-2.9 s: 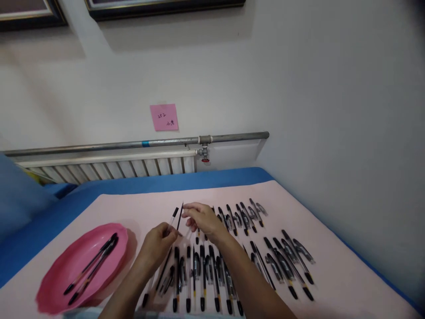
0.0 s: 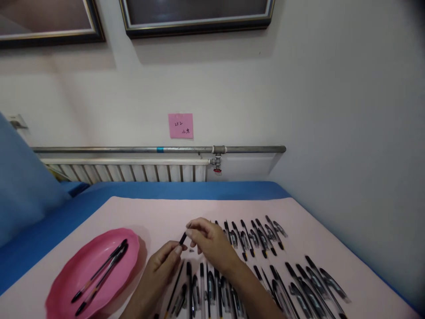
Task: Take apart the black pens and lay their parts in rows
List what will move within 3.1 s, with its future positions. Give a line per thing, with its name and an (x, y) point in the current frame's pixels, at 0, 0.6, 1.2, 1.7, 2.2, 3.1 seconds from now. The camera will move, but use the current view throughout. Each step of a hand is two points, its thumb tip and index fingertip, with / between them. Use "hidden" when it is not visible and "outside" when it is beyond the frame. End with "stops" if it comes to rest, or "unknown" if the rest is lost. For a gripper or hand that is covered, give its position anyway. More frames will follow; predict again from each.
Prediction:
clear pen barrel with black grip: (181, 243) (172, 239) (174, 240) (183, 250) (183, 251) (178, 247)
thin black ink refill: (183, 238) (175, 232) (178, 233) (188, 243) (188, 246) (183, 240)
small silver pen tip cone: (191, 251) hidden hidden (194, 231) (191, 239) (185, 232)
left hand: (182, 246)/(185, 249) (172, 239)/(177, 239) (174, 241)/(179, 242) (184, 249)/(188, 258) (184, 252)/(186, 263) (177, 246)/(181, 257)
right hand: (189, 229)/(188, 232) (192, 245)/(185, 246) (196, 253)/(190, 254) (199, 229)/(199, 226) (195, 235)/(196, 230) (187, 232)/(183, 232)

